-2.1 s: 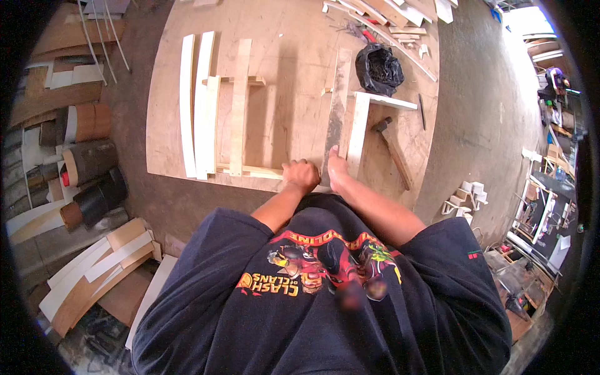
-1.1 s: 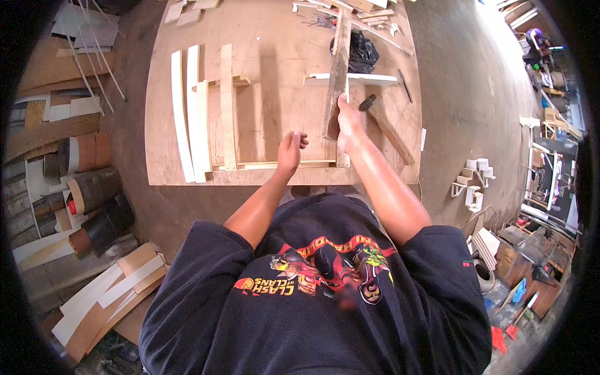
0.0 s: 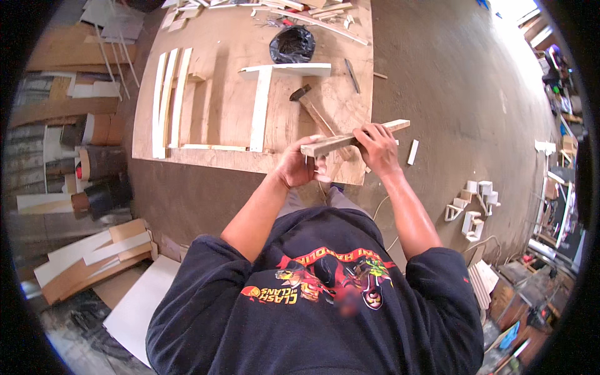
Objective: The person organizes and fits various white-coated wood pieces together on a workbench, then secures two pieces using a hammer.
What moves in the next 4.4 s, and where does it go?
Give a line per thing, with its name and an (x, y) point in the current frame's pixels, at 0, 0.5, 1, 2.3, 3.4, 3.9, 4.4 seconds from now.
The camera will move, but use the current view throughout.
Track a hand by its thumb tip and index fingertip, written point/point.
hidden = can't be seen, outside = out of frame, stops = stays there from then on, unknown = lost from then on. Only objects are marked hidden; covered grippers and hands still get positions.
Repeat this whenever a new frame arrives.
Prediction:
weathered gray-stained wooden slat: (356, 138) (283, 91) (238, 82) (253, 88) (255, 86) (253, 85) (225, 85)
left hand: (309, 133)/(320, 145) (290, 157)/(294, 149) (244, 130)/(248, 132) (251, 134)/(254, 133) (255, 138)/(255, 138) (255, 136)/(257, 134) (221, 146)/(226, 139)
right hand: (361, 141)/(357, 133) (310, 121)/(311, 113) (246, 137)/(250, 137) (255, 140)/(260, 145) (256, 140)/(265, 133) (253, 136)/(264, 128) (220, 124)/(230, 120)

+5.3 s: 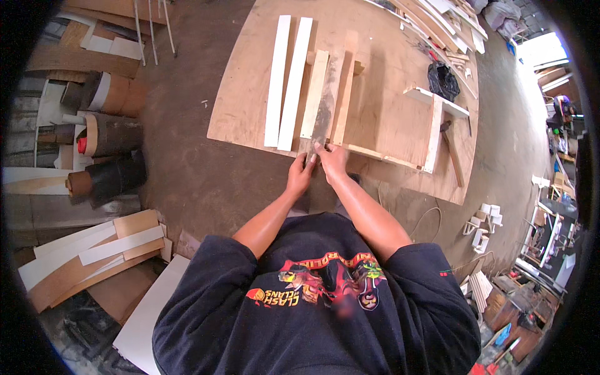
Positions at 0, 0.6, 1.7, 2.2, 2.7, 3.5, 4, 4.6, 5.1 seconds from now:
weathered gray-stained wooden slat: (328, 98) (328, 101) (406, 107) (405, 110) (413, 113) stops
left hand: (314, 157)/(311, 154) (318, 156)/(313, 154) (399, 159)/(392, 155) (397, 164)/(389, 154) (421, 141)/(418, 138) (490, 164)/(488, 166) (494, 136)/(494, 140) (477, 76)/(475, 79) (444, 50)/(431, 52)
right hand: (316, 144)/(314, 149) (322, 144)/(320, 148) (402, 144)/(396, 145) (404, 149)/(408, 142) (427, 143)/(427, 138) (496, 172)/(495, 165) (502, 146)/(499, 138) (486, 82)/(480, 76) (452, 57)/(445, 50)

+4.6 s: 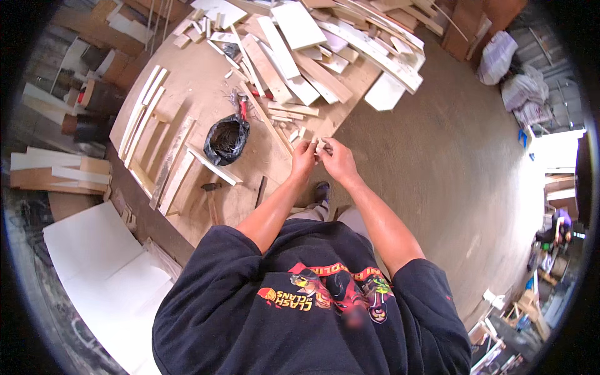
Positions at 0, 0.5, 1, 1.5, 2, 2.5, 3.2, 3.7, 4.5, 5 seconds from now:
long white-coated board with bare wood back: (267, 69) (266, 67) (271, 72) (231, 143) (230, 227) (179, 265) (138, 211) (135, 147) (139, 130) (132, 124)
left hand: (315, 138)/(319, 143) (292, 99)/(273, 101) (304, 114)/(288, 108) (199, 157)/(214, 131) (192, 240)/(191, 237) (167, 285)/(173, 279) (141, 239)/(147, 234) (131, 175)/(136, 174) (138, 158)/(143, 160) (138, 160)/(141, 158)
right hand: (319, 149)/(323, 140) (295, 109)/(302, 99) (286, 108)/(290, 107) (306, 142)/(276, 127) (291, 201)/(273, 184) (203, 234)/(179, 226) (147, 211)/(150, 203) (148, 146)/(151, 144) (153, 134)/(162, 127) (147, 137)/(157, 124)

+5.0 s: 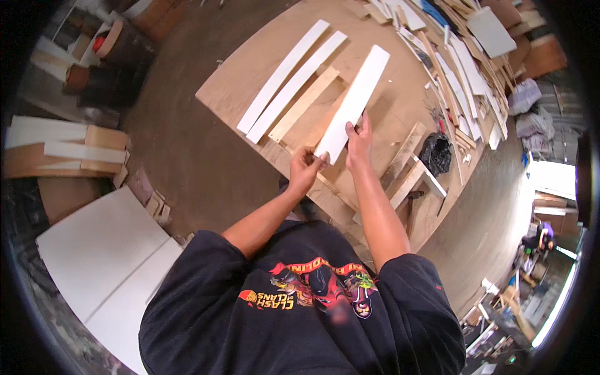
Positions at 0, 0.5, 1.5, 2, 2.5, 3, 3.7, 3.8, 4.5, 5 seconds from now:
long white-coated board with bare wood back: (353, 103) (436, 174) (469, 217) (477, 208) (473, 193) (474, 162) (472, 146) (471, 142) (469, 131) (470, 137)
short pale wooden board: hidden hidden hidden hidden hidden hidden (444, 97) (444, 97) (455, 94) (472, 130)
thin white-edged wood strip: (443, 82) (443, 82) (443, 82) (443, 82) (443, 82) (443, 82) (443, 82) (447, 77) (484, 85) (484, 85)
left hand: (325, 154)/(320, 150) (393, 211)/(394, 199) (435, 242)/(437, 237) (450, 232)/(450, 227) (452, 218)/(451, 214) (457, 184)/(453, 180) (455, 176)/(451, 176) (454, 174)/(451, 174) (456, 166)/(452, 162) (455, 168)/(451, 164)
right hand: (347, 124)/(360, 111) (398, 184)/(418, 181) (439, 227)/(453, 216) (451, 221)/(461, 207) (451, 208)/(456, 194) (457, 177)/(454, 165) (439, 124)/(440, 113) (435, 121)/(430, 115) (435, 106)/(435, 95) (449, 139)/(444, 127)

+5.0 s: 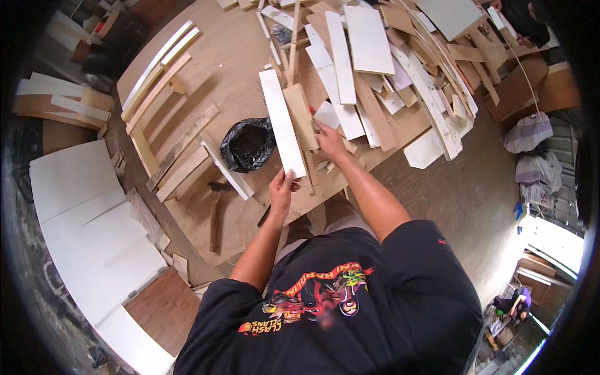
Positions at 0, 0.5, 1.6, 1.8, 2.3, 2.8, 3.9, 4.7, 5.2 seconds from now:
long white-coated board with bare wood back: (282, 123) (291, 116) (302, 103) (302, 103) (296, 102) (294, 109) (293, 117) stops
small wood block with one white face: hidden (347, 124) (309, 147) (307, 144) (297, 145) (305, 151) (221, 252) (168, 216) (152, 198)
short pale wooden board: (301, 115) (314, 114) (314, 114) (314, 114) (314, 114) (314, 114) hidden hidden hidden
left hand: (290, 171)/(295, 167) (299, 165)/(303, 161) (294, 156)/(307, 151) (293, 153)/(306, 150) (283, 155)/(296, 148) (283, 154)/(294, 154) (215, 253)/(212, 242) (163, 221)/(162, 215) (147, 197)/(150, 195)
right hand: (319, 136)/(316, 121) (366, 126)/(376, 115) (312, 136)/(311, 128) (310, 132)/(311, 124) (296, 139)/(300, 127) (308, 140)/(307, 133) (211, 236)/(213, 237) (176, 206)/(176, 196) (159, 190)/(157, 183)

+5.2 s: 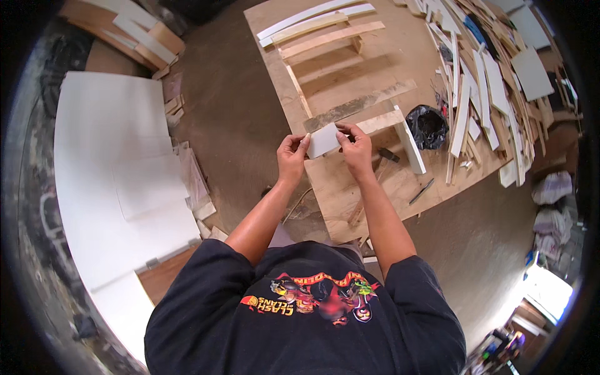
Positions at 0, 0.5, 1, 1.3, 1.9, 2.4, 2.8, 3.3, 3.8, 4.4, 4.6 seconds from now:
small wood block with one white face: (322, 140) (277, 121) (290, 58) (296, 47) (297, 50) (311, 63) (322, 121) (372, 210) (408, 251) (441, 231) (453, 216)
left hand: (306, 138)/(306, 137) (264, 113)/(265, 115) (279, 58)/(280, 63) (288, 52)/(287, 55) (287, 55)/(284, 57) (300, 64)/(303, 65) (315, 121)/(317, 125) (364, 210)/(365, 208) (400, 250)/(399, 248) (434, 228)/(433, 227) (445, 211)/(443, 211)
right hand: (338, 134)/(336, 125) (288, 121)/(294, 112) (280, 71)/(300, 50) (291, 57)/(307, 38) (289, 58)/(307, 41) (296, 73)/(324, 56) (307, 132)/(340, 122) (356, 218)/(391, 218) (392, 264)/(424, 258) (431, 248)/(458, 234) (443, 232)/(468, 216)

